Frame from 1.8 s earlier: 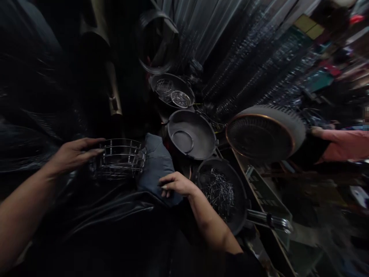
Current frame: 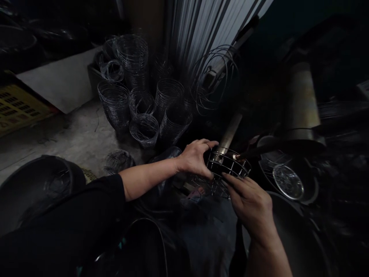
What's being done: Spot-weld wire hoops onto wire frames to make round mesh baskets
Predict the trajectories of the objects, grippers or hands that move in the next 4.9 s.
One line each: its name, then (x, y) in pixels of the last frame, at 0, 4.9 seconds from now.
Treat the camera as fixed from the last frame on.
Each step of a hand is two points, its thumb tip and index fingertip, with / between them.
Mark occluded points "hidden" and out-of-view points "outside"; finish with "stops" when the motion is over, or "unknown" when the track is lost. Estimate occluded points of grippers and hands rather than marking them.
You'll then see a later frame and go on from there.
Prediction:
round wire mesh basket frame: (227, 169) (184, 220)

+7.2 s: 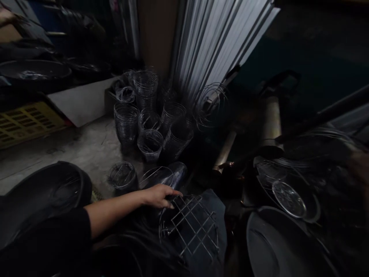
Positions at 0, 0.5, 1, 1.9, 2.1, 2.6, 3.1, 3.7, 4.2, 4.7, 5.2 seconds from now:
left hand: (172, 211)/(183, 196) (169, 214)/(177, 195) (163, 209)/(177, 191) (179, 196)/(189, 182) (179, 197)/(190, 183) (178, 202)/(192, 184) (179, 201)/(191, 186) (178, 201)/(193, 184) (175, 203)/(193, 187) (158, 231)/(190, 195) (173, 200)/(186, 187)

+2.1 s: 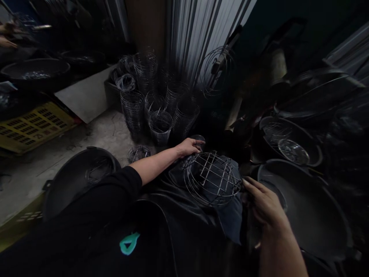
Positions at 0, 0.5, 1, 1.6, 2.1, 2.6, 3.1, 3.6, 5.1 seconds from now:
left hand: (199, 154)/(205, 143) (199, 157)/(208, 143) (199, 155)/(208, 145) (199, 155)/(209, 142) (197, 157)/(209, 145) (188, 175)/(208, 149) (194, 156)/(203, 146) (197, 158)/(207, 145) (172, 118)/(172, 102)

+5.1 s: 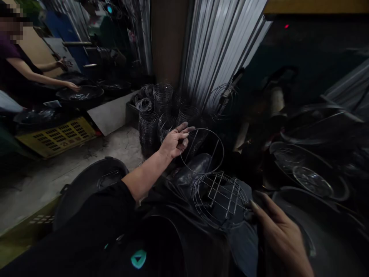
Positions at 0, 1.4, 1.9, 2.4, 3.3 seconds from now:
round wire mesh basket frame: hidden (220, 197) (223, 199) (222, 199) (230, 183)
wire ring with two crossbars: (202, 151) (222, 183) (226, 194) (224, 194) hidden
left hand: (187, 136)/(188, 124) (207, 161)/(206, 144) (213, 174)/(217, 158) (211, 176)/(214, 163) (228, 175)/(226, 157)

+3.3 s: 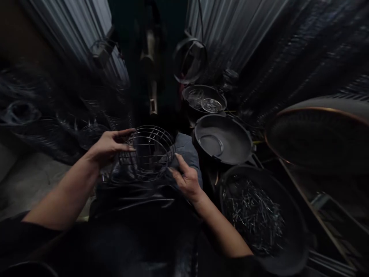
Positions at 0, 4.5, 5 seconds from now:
short wire pieces: hidden (208, 151) (188, 140)
right hand: (172, 169)/(174, 155) (206, 153)/(207, 150) (190, 143)/(188, 136)

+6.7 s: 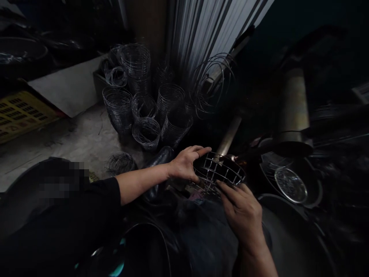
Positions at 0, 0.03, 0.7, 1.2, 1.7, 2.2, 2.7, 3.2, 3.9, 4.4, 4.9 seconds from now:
round wire mesh basket frame: (219, 173) (220, 173) (223, 164) (224, 163) (225, 156) (214, 173) (213, 192) (191, 206) (190, 205) (195, 204) (215, 184)
left hand: (202, 183)/(211, 149) (203, 182)/(212, 148) (208, 172)/(216, 139) (210, 171)/(217, 139) (216, 163)/(216, 131) (199, 181)/(201, 147) (200, 200)/(207, 161) (179, 220)/(193, 174) (178, 210)/(190, 177) (186, 209)/(196, 175) (200, 195)/(207, 159)
right hand: (222, 188)/(216, 183) (223, 186)/(217, 181) (227, 173)/(223, 169) (227, 170)/(224, 167) (238, 178)/(242, 171) (202, 208)/(199, 196) (162, 220)/(155, 216) (191, 250)/(192, 222) (188, 221)/(186, 216) (194, 215)/(191, 206) (217, 201)/(211, 194)

